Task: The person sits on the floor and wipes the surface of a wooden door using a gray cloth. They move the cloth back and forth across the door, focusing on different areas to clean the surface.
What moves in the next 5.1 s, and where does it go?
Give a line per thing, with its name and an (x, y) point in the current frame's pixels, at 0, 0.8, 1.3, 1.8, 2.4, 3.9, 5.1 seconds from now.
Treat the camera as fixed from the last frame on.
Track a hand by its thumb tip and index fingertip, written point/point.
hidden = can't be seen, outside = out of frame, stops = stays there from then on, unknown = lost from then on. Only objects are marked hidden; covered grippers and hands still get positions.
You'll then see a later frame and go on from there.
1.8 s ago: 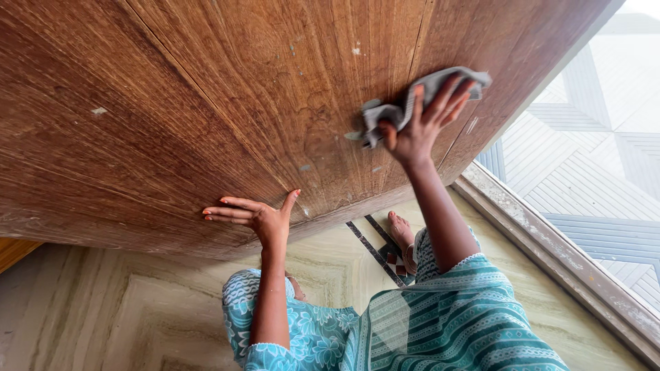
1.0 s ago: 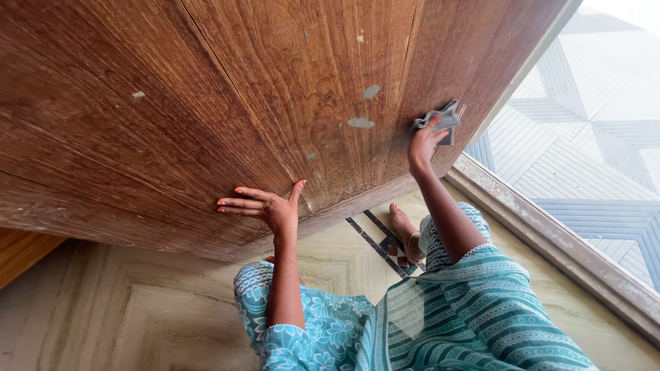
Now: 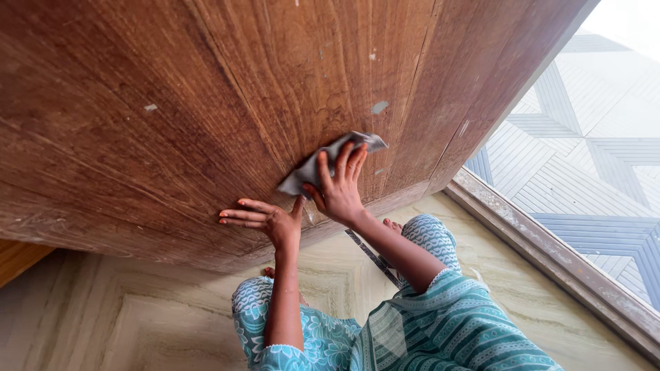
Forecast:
gray cloth: (330, 160) (468, 116) (381, 164) (339, 177) (322, 205) (294, 167) (310, 192)
left hand: (307, 195)/(237, 203) (303, 195)/(243, 196) (306, 210)/(255, 200) (315, 245)/(301, 233) (290, 224)/(299, 227) (281, 193)/(253, 189) (305, 217)/(307, 191)
right hand: (307, 186)/(323, 152) (461, 114)/(488, 108) (383, 155)/(398, 161) (344, 170)/(333, 177) (341, 183)/(321, 185) (317, 173)/(322, 149) (317, 211)/(314, 186)

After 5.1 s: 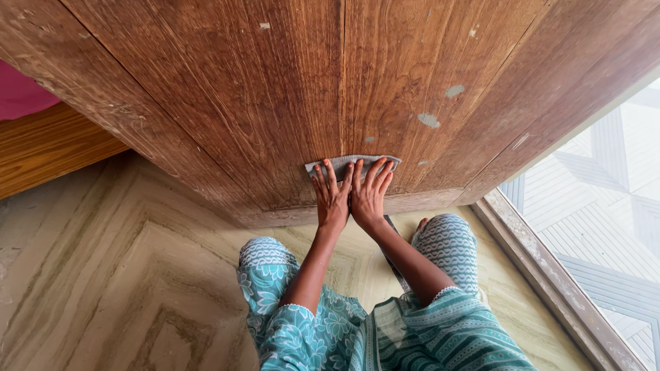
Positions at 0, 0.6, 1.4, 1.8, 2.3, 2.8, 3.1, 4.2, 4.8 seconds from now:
gray cloth: (353, 166) (355, 135) (354, 138) (354, 142) (353, 143) (354, 148) (354, 143) (387, 48) (371, 144)
left hand: (340, 188)/(351, 164) (358, 164)/(345, 136) (348, 162)/(345, 139) (349, 162)/(345, 140) (347, 162)/(343, 142) (350, 168)/(344, 147) (358, 162)/(349, 139) (381, 80)/(374, 50) (366, 161)/(362, 146)
right hand: (354, 186)/(359, 160) (356, 161)/(365, 125) (347, 159)/(363, 129) (349, 159)/(361, 130) (348, 161)/(361, 133) (352, 166)/(362, 138) (357, 164)/(364, 135) (389, 71)/(404, 35) (369, 155)/(379, 137)

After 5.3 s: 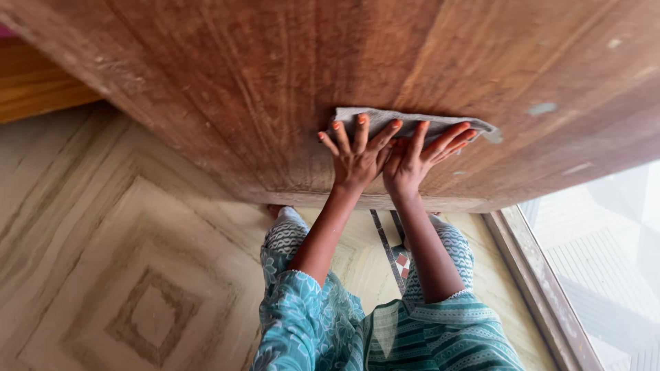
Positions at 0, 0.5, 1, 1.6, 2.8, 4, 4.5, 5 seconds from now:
gray cloth: (406, 125) (363, 126) (310, 147) (333, 164) (402, 138) (406, 144) (420, 157) (435, 140)
left hand: (393, 139)/(397, 122) (357, 139)/(351, 124) (313, 154)/(295, 142) (343, 179)/(314, 162) (385, 157)/(391, 137) (384, 173)/(383, 142) (358, 214)/(349, 173) (315, 221)/(308, 195)
right hand: (403, 136)/(425, 122) (362, 141)/(375, 122) (312, 162)/(315, 140) (345, 187)/(330, 165) (405, 156)/(424, 127) (402, 171)/(424, 136) (385, 166)/(437, 136) (413, 154)/(456, 125)

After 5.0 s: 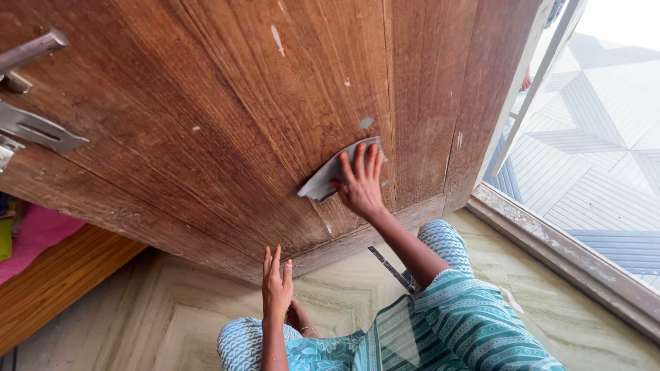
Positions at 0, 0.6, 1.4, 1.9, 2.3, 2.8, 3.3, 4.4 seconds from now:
gray cloth: (339, 169) (433, 139) (337, 180) (336, 170) (448, 124) (382, 168) (212, 149) (412, 132)
left hand: (288, 265)/(277, 249) (272, 230)/(244, 231) (280, 222)/(254, 244) (279, 231)/(252, 248) (287, 233)/(257, 244) (291, 226)/(233, 232) (294, 229)/(236, 230) (295, 229)/(237, 226)
right hand: (334, 185)/(344, 154) (424, 136)/(453, 114) (318, 197)/(336, 170) (329, 192)/(318, 171) (431, 129)/(465, 111) (363, 187)/(384, 157) (219, 195)/(179, 169) (385, 134)/(435, 113)

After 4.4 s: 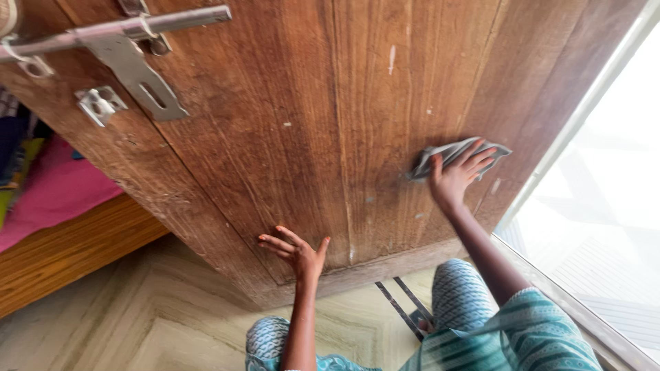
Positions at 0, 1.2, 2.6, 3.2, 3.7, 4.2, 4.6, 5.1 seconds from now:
gray cloth: (458, 158) (489, 112) (336, 211) (485, 165) (470, 185) (409, 202) (379, 208) (362, 198)
left hand: (328, 238)/(275, 227) (325, 235)/(274, 231) (329, 237)/(271, 237) (326, 238)/(271, 235) (324, 237)/(272, 234) (327, 238)/(276, 239) stops
right hand: (433, 157)/(480, 143) (461, 118)/(507, 95) (328, 237)/(318, 219) (467, 169)/(499, 151) (472, 180)/(483, 187) (405, 199)/(425, 203) (355, 215)/(390, 199) (348, 224)/(343, 202)

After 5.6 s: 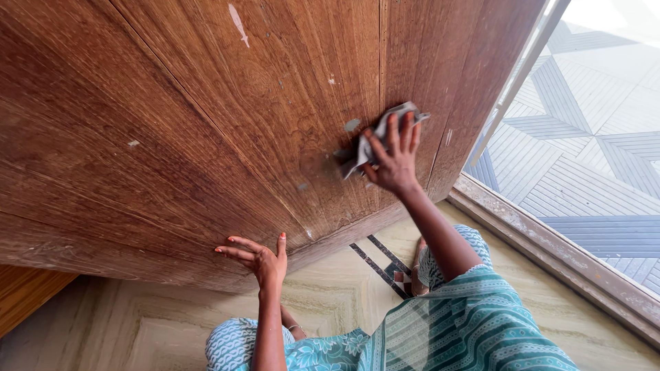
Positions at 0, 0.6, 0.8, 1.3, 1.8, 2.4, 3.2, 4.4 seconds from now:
gray cloth: (384, 137) (436, 139) (419, 154) (339, 193) (286, 191) (431, 108) (373, 184) (330, 206)
left hand: (283, 233)/(228, 239) (286, 233)/(234, 233) (288, 234)/(236, 231) (287, 233)/(235, 234) (284, 232)/(233, 237) (284, 232)/(234, 233) (289, 235)/(242, 230) (317, 247)/(333, 226)
right hand: (361, 160)/(368, 129) (435, 133)/(443, 144) (419, 148)/(424, 163) (328, 193)/(359, 186) (290, 215)/(268, 200) (406, 119)/(433, 94) (377, 170)/(367, 177) (356, 185)/(335, 191)

